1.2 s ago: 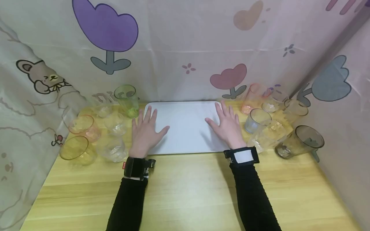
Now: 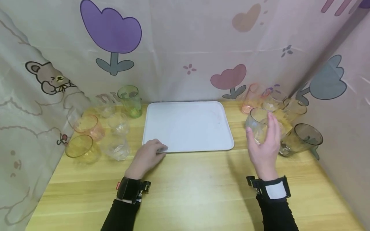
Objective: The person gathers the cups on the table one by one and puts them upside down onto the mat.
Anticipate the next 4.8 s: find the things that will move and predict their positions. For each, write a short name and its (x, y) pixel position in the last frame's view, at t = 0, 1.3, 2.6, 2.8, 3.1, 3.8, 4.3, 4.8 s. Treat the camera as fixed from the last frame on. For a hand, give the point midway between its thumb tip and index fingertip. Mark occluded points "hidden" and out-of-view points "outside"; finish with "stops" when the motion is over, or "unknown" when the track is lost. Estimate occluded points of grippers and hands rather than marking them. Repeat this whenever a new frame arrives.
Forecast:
tall clear glass: (268, 135) (267, 136) (227, 118) (215, 116) (195, 119) (184, 125) (183, 121) (173, 112)
left hand: (168, 154) (166, 155) (172, 142) (177, 135) (181, 131) (180, 132) (178, 128) (174, 111)
right hand: (263, 121) (274, 134) (238, 116) (225, 114) (206, 117) (192, 123) (198, 118) (216, 116)

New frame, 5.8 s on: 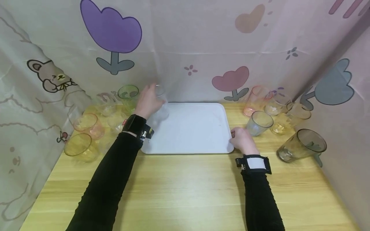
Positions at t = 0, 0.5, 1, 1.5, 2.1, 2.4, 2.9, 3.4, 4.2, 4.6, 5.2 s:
short blue glass: (259, 123) (259, 123) (259, 123) (259, 123) (259, 123) (259, 123) (259, 123) (259, 124) (258, 123) (252, 115) (222, 112)
left hand: (162, 92) (158, 94) (157, 92) (159, 90) (176, 124) (181, 144) (180, 155) (180, 155) (181, 156) (181, 156) (185, 139)
right hand: (235, 137) (235, 138) (235, 137) (235, 134) (243, 115) (257, 111) (269, 114) (270, 120) (265, 121) (263, 113) (236, 110)

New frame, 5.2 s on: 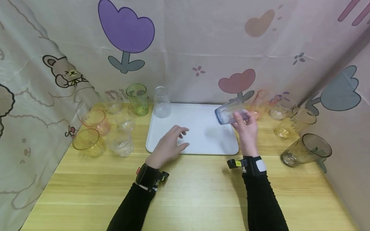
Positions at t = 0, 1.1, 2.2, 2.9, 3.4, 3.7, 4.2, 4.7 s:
short blue glass: (230, 112) (190, 127) (177, 111) (163, 109) (161, 115) (161, 118) stops
left hand: (191, 139) (190, 130) (174, 112) (162, 107) (161, 110) (162, 112) stops
right hand: (242, 112) (201, 125) (232, 113) (242, 133) (240, 138) stops

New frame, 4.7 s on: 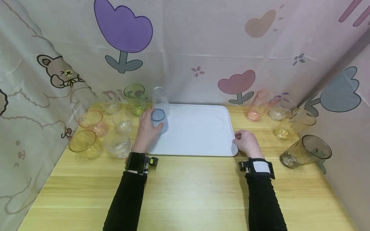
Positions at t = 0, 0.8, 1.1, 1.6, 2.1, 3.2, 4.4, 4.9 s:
tall smoky gray glass: (306, 151) (306, 151) (306, 151) (306, 151) (306, 151) (306, 151) (272, 126) (240, 116)
left hand: (159, 116) (160, 112) (163, 110) (187, 122) (206, 147) (203, 157) (200, 157) (206, 142)
right hand: (238, 139) (238, 137) (242, 127) (269, 114) (315, 122) (321, 151) (288, 124) (254, 110)

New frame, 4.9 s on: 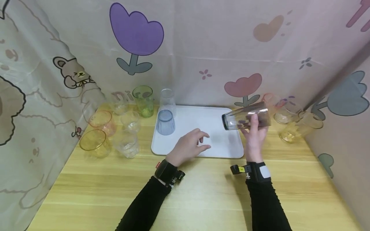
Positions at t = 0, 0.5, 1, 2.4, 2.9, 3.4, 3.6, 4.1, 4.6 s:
tall smoky gray glass: (247, 117) (217, 120) (211, 122) (175, 115) (170, 126) (168, 134) (166, 135) stops
left hand: (213, 143) (205, 127) (205, 127) (173, 111) (174, 119) (172, 126) (169, 127) (166, 128) (166, 127)
right hand: (261, 112) (230, 115) (220, 117) (242, 134) (245, 141) stops

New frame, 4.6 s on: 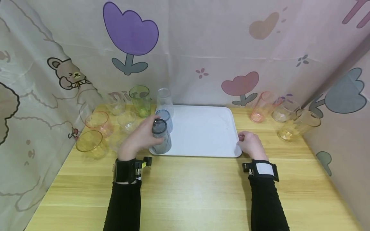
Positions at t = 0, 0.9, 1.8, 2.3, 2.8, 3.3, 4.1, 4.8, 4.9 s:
tall amber glass: (299, 126) (299, 126) (299, 126) (299, 126) (299, 125) (300, 125) (294, 122) (264, 108) (259, 108)
left hand: (162, 127) (171, 112) (208, 146) (205, 156) (204, 157) (205, 157) (204, 157) (208, 151) (209, 147)
right hand: (243, 140) (248, 119) (313, 111) (325, 121) (315, 127) (308, 125) (305, 121) (278, 108) (272, 107)

